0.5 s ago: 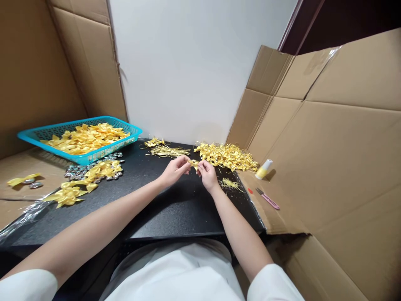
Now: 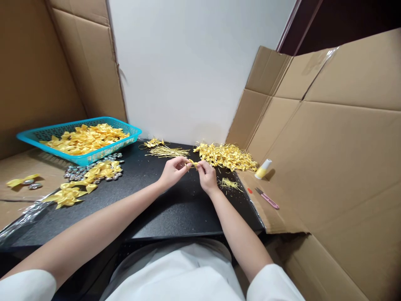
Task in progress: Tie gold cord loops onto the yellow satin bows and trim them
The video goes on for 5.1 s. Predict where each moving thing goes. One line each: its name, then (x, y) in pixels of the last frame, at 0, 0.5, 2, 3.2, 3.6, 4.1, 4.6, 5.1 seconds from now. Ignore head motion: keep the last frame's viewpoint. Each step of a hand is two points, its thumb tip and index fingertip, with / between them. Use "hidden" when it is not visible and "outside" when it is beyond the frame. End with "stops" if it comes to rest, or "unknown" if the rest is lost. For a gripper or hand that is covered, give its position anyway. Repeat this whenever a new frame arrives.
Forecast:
pink thread snips: (268, 198) (268, 198) (268, 198) (268, 198) (268, 198) (267, 197) (275, 190) (229, 211)
yellow satin bow: (194, 165) (192, 166) (191, 167) (193, 171) (194, 170) (195, 207) (199, 219) (196, 215)
gold cord: (190, 162) (189, 167) (189, 169) (193, 164) (195, 164) (191, 189) (193, 202) (185, 216)
left hand: (192, 165)/(189, 166) (190, 167)/(189, 169) (190, 168)/(187, 165) (191, 166)/(187, 173) (193, 170)/(190, 170) (194, 202)/(193, 202) (197, 219)/(198, 216) (196, 220)/(190, 219)
right hand: (197, 164)/(195, 170) (193, 169)/(194, 173) (194, 168)/(193, 175) (199, 166)/(198, 176) (199, 165)/(199, 176) (260, 194)/(265, 192) (277, 194)/(278, 192) (234, 215)/(231, 215)

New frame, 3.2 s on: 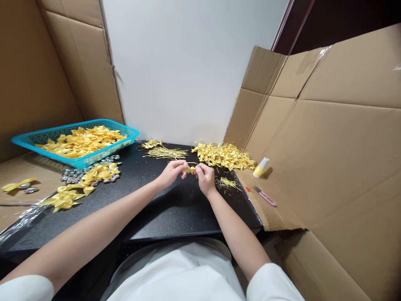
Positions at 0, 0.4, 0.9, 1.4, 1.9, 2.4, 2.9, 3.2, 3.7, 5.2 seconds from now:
pink thread snips: (266, 196) (266, 196) (265, 195) (273, 188) (228, 210) (213, 224) (212, 223) (212, 222) (214, 220) (216, 209)
yellow satin bow: (190, 171) (192, 170) (193, 207) (197, 218) (194, 214) (193, 213) (192, 214) (192, 214) (191, 216) (196, 206)
gold cord: (191, 164) (192, 164) (189, 189) (191, 201) (183, 215) (183, 218) (185, 218) (186, 219) (185, 216) (185, 213)
left hand: (189, 166)/(185, 173) (191, 170)/(188, 170) (192, 201)/(191, 202) (195, 218)/(196, 215) (193, 219)/(188, 218) (192, 220)/(187, 216) (194, 221)/(189, 218) (194, 221)/(189, 220) (192, 220)/(186, 220) (196, 210)/(192, 211)
right hand: (196, 166)/(196, 176) (197, 165)/(197, 176) (258, 192)/(263, 190) (275, 192)/(276, 190) (232, 214)/(229, 214) (218, 231)/(216, 230) (216, 227)/(213, 229) (215, 227)/(213, 228) (217, 225)/(216, 226) (219, 217)/(216, 216)

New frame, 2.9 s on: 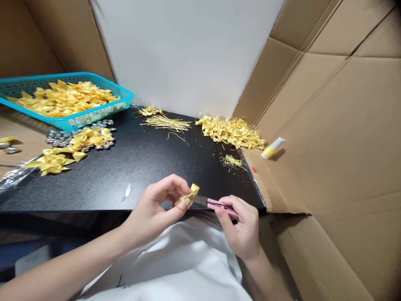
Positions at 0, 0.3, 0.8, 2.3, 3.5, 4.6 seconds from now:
pink thread snips: (215, 205) (215, 204) (216, 202) (220, 190) (213, 198) (215, 189)
yellow satin bow: (192, 193) (192, 193) (191, 194) (197, 184) (198, 185) (196, 179)
gold cord: (184, 197) (184, 197) (183, 194) (184, 191) (191, 182) (192, 175)
left hand: (194, 202)/(188, 197) (194, 201)/(188, 199) (192, 199)/(185, 198) (197, 189)/(192, 189) (198, 187)/(189, 181) (198, 181)/(192, 175)
right hand: (218, 208)/(215, 210) (217, 208)/(215, 209) (220, 206)/(218, 207) (222, 197)/(218, 195) (214, 207)/(218, 194) (215, 194)/(216, 189)

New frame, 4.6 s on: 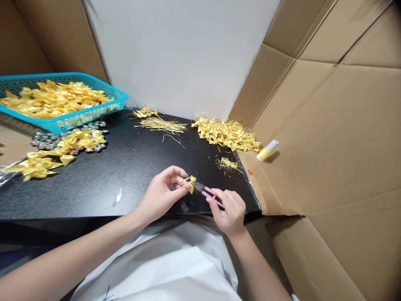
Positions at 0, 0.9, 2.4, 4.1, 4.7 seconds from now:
pink thread snips: (209, 193) (208, 192) (218, 188) (261, 182) (261, 182)
yellow satin bow: (191, 183) (191, 182) (200, 183) hidden hidden
left hand: (193, 185)/(186, 179) (193, 185)/(187, 176) (200, 186)/(193, 181) (159, 143)/(166, 132) (137, 150)/(141, 137)
right hand: (210, 198)/(212, 192) (210, 196)/(210, 194) (224, 191)/(218, 189) (258, 114)/(260, 110) (195, 204)/(193, 199)

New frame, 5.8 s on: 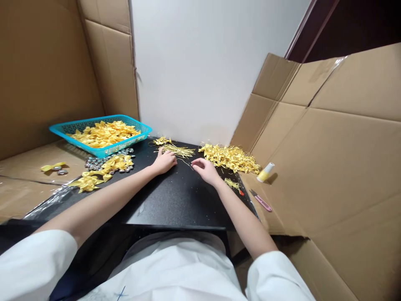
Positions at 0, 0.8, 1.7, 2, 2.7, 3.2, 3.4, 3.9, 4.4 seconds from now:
left hand: (177, 162)/(175, 165) (185, 163)/(187, 161) (184, 159)/(186, 159) (187, 164)/(188, 165) (187, 168)/(186, 172) (184, 162)/(185, 162) (186, 167)/(186, 166) (187, 167)/(186, 168) (186, 165)/(185, 169)
right hand: (193, 167)/(191, 165) (183, 164)/(182, 164) (187, 166)/(187, 168) (188, 165)/(188, 167) (185, 169)/(182, 165) (185, 168)/(185, 170) (187, 167)/(186, 168) (187, 163)/(187, 163) (184, 167)/(187, 168)

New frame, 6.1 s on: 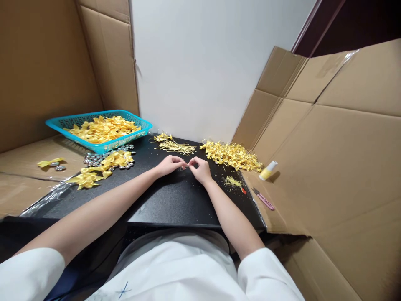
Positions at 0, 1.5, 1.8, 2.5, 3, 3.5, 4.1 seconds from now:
gold cord: (187, 166) (185, 170) (184, 172) (183, 176) (184, 175) (184, 174) (187, 173)
left hand: (186, 164)/(186, 169) (188, 169)/(188, 173) (187, 172)/(187, 176) (185, 177)/(185, 181) (186, 176)/(187, 180) (188, 168)/(185, 173) (185, 168)/(185, 171)
right hand: (189, 165)/(188, 167) (187, 166)/(186, 165) (186, 169)/(186, 167) (185, 175)/(185, 173) (185, 174)/(186, 173) (185, 173)/(187, 172) (187, 170)/(189, 169)

